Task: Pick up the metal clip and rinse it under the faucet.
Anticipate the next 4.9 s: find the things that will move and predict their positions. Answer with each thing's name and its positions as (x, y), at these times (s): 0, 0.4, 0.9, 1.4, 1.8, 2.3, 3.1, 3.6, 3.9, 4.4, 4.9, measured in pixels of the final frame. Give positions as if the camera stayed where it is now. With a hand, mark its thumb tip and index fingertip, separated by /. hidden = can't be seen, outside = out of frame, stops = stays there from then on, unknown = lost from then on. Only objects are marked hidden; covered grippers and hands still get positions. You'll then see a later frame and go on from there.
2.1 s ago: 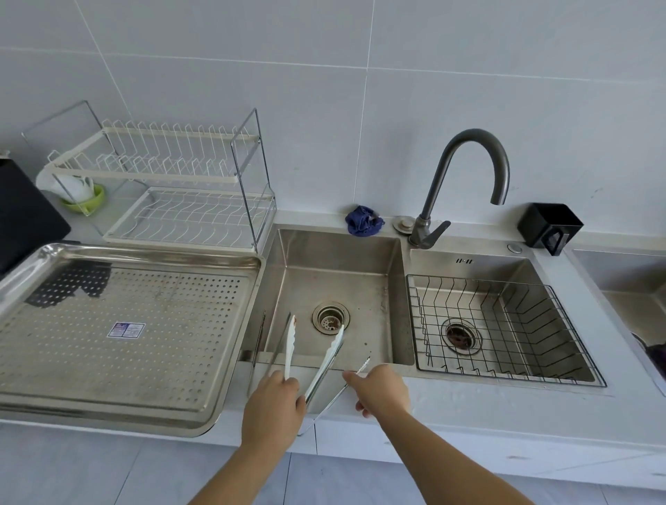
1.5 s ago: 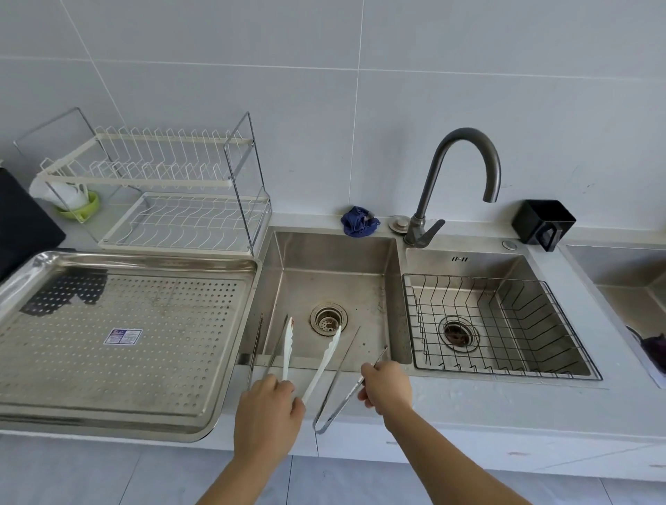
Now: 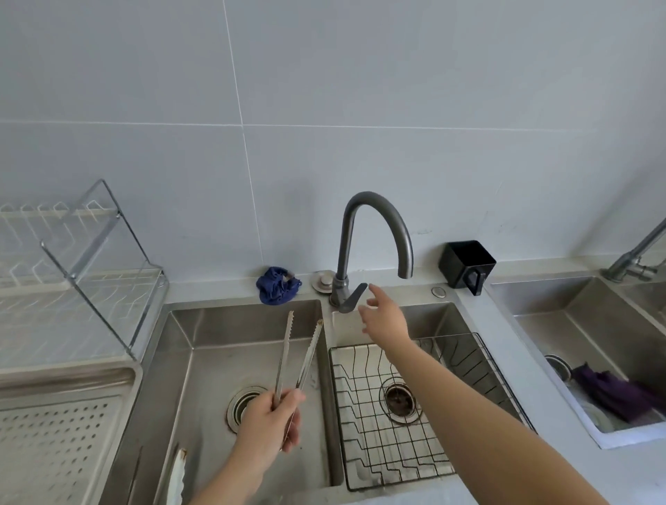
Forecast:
metal tongs: (291, 380) (297, 366) (303, 368) (307, 367) (327, 373) (352, 363) (352, 357) (358, 353) (365, 354) stops
left hand: (299, 397)/(302, 409) (309, 381)/(314, 390) (315, 382)/(321, 392) (318, 382)/(324, 392) (335, 391)/(339, 399) (351, 388)/(354, 398) (349, 382)/(345, 401) (357, 377)/(360, 392) (364, 376)/(366, 389) (362, 376)/(359, 392) (360, 378)/(359, 394)
right hand: (363, 305)/(369, 286) (362, 277)/(360, 290) (360, 290)/(360, 294) (359, 290)/(359, 293) (379, 322)/(371, 329) (368, 315)/(362, 330) (367, 313)/(364, 335) (365, 340)/(363, 337) (377, 332)/(373, 331) (382, 321)/(377, 332) (386, 324)/(378, 331)

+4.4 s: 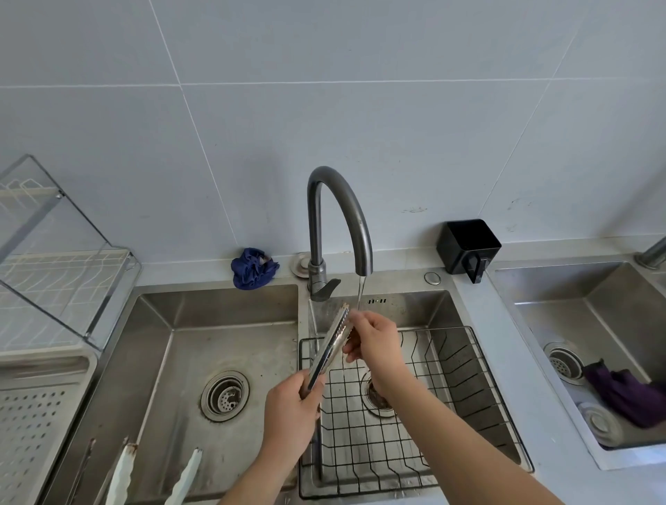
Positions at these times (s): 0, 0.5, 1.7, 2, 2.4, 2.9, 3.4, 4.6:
metal tongs: (326, 352) (326, 357) (327, 354) (331, 353) (329, 355) (352, 361) (350, 370) (359, 368)
left hand: (322, 378)/(318, 396) (321, 380)/(315, 399) (327, 379)/(332, 381) (338, 376)/(339, 380) (340, 373)/(341, 377) (342, 332)/(353, 326) (352, 306)/(361, 313) (356, 291)/(369, 308)
right hand: (350, 317)/(343, 330) (355, 321)/(344, 329) (357, 314)/(342, 310) (360, 309)/(354, 301) (351, 302)/(339, 312) (360, 327)/(358, 333) (357, 354)/(351, 339) (363, 380)/(350, 382)

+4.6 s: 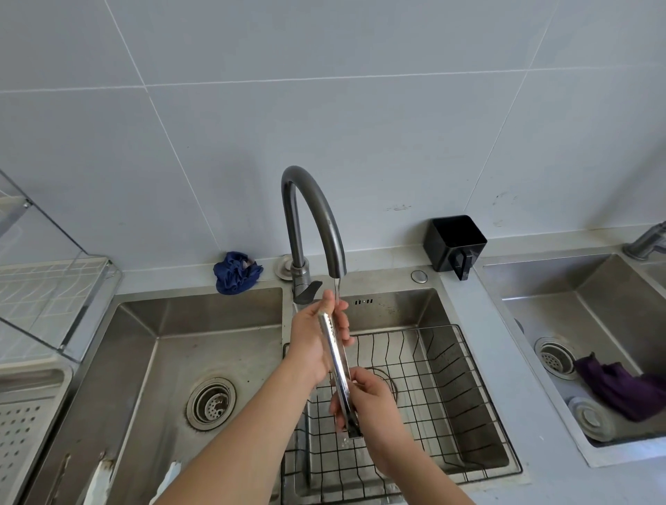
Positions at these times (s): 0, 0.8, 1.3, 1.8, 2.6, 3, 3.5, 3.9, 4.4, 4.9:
metal tongs: (339, 373) (341, 353) (334, 349) (316, 337) (330, 322) (323, 308) (332, 336) (339, 347) (348, 310) (337, 327)
left hand: (335, 293)/(349, 310) (327, 284)/(340, 298) (332, 292)/(341, 293) (313, 283)/(322, 289) (325, 270)/(329, 273) (331, 277)/(335, 281) (332, 282)/(329, 273) (329, 277)/(334, 286) (328, 281)/(344, 298) (332, 294)/(334, 285)
right hand: (344, 385)/(331, 387) (346, 361)/(335, 367) (327, 314)/(321, 316) (321, 333)/(315, 353) (317, 351)/(331, 349) (314, 354)/(325, 341) (316, 311)/(320, 305) (326, 326)/(330, 342) (339, 338)/(335, 323) (315, 306)/(317, 322)

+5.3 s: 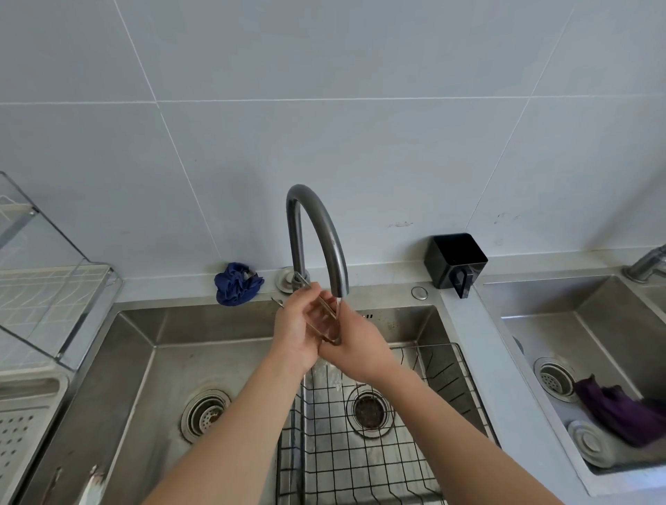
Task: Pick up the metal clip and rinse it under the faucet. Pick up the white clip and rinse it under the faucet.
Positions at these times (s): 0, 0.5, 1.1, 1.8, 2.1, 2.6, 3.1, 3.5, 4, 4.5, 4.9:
metal tongs: (315, 314) (356, 339) (417, 435) (425, 445) stops
white tongs: (92, 489) (92, 489) (92, 489) (92, 489) (92, 489) outside outside outside (303, 422) (314, 405) (300, 402)
left hand: (324, 286)/(324, 291) (322, 332)/(324, 319) (319, 439)/(314, 407) (306, 466)/(298, 440) (242, 484)/(234, 455) outside outside (228, 438)/(235, 447) (341, 445)/(319, 431) (320, 438)/(319, 437) (307, 432)/(305, 433)
right hand: (321, 343)/(325, 317) (344, 343)/(353, 337) (407, 442)/(430, 437) (368, 469)/(377, 432) (301, 476)/(305, 452) (228, 470)/(232, 448) (259, 470)/(258, 459) (259, 425)/(249, 433) (336, 371)/(325, 380) (342, 333)/(335, 345) (329, 329)/(330, 355)

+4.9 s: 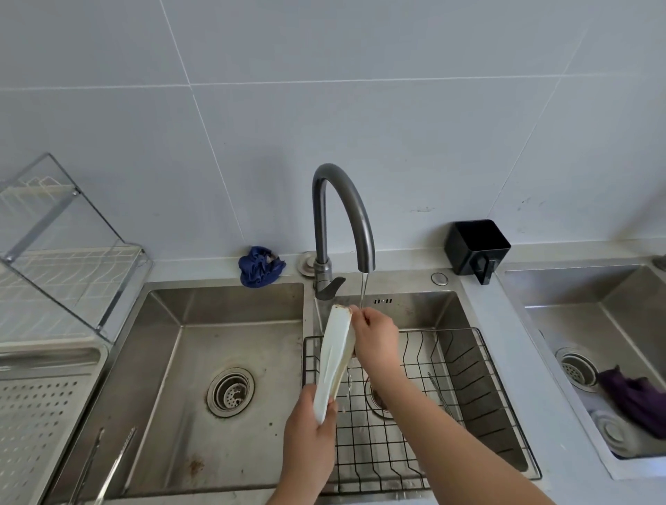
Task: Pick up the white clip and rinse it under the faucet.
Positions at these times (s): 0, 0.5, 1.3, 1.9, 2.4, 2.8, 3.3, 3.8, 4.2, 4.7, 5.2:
white tongs: (332, 364) (326, 364) (326, 354) (331, 349) (322, 345) (328, 347) (334, 343) (356, 340) (372, 354) (371, 354) (364, 343)
left hand: (330, 404)/(330, 404) (330, 405)/(327, 406) (332, 368)/(333, 371) (332, 361)/(337, 378) (320, 359)/(329, 373) (329, 360)/(334, 377) (331, 354)/(339, 370) (355, 343)/(361, 355) (348, 305)/(354, 303) (361, 302)/(375, 308) (346, 271)/(361, 294)
right hand: (352, 308)/(353, 332) (351, 315)/(345, 320) (377, 286)/(357, 302) (357, 294)/(354, 305) (347, 306)/(342, 293) (354, 299)/(346, 300) (351, 290)/(351, 300) (350, 313)/(358, 316) (358, 342)/(350, 338) (363, 359)/(356, 363) (365, 341)/(368, 359)

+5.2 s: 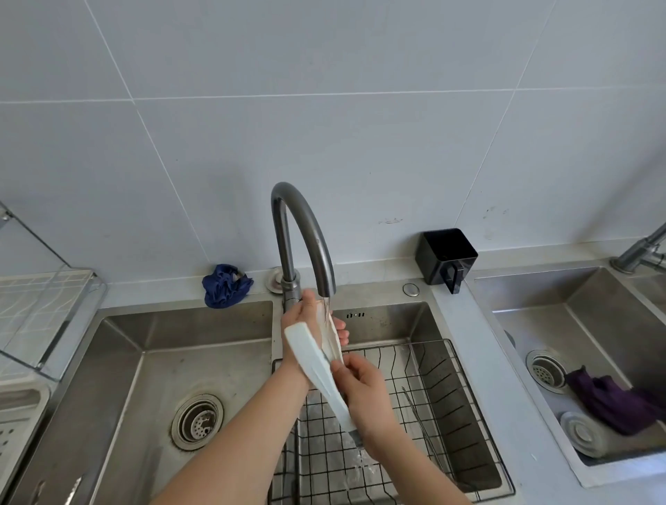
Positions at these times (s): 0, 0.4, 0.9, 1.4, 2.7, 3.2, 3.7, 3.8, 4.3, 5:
white tongs: (326, 373) (322, 365) (315, 368) (321, 378) (340, 360) (361, 346) (340, 341) (343, 344) (346, 339) (306, 330)
left hand: (312, 291)/(329, 313) (315, 299)/(328, 302) (312, 300)/(326, 306) (327, 302)/(335, 310) (330, 324)/(329, 309) (312, 316)/(314, 305) (308, 317)/(315, 317) (309, 317)/(316, 319) (329, 329)/(334, 322) (299, 320)/(305, 317)
right hand: (333, 364)/(336, 384) (329, 361)/(329, 376) (325, 362)/(324, 375) (333, 344)/(325, 367) (326, 369)/(332, 372) (332, 348)/(325, 338) (357, 374)/(357, 357) (361, 365)/(383, 332) (355, 365)/(353, 363) (304, 313)/(312, 315)

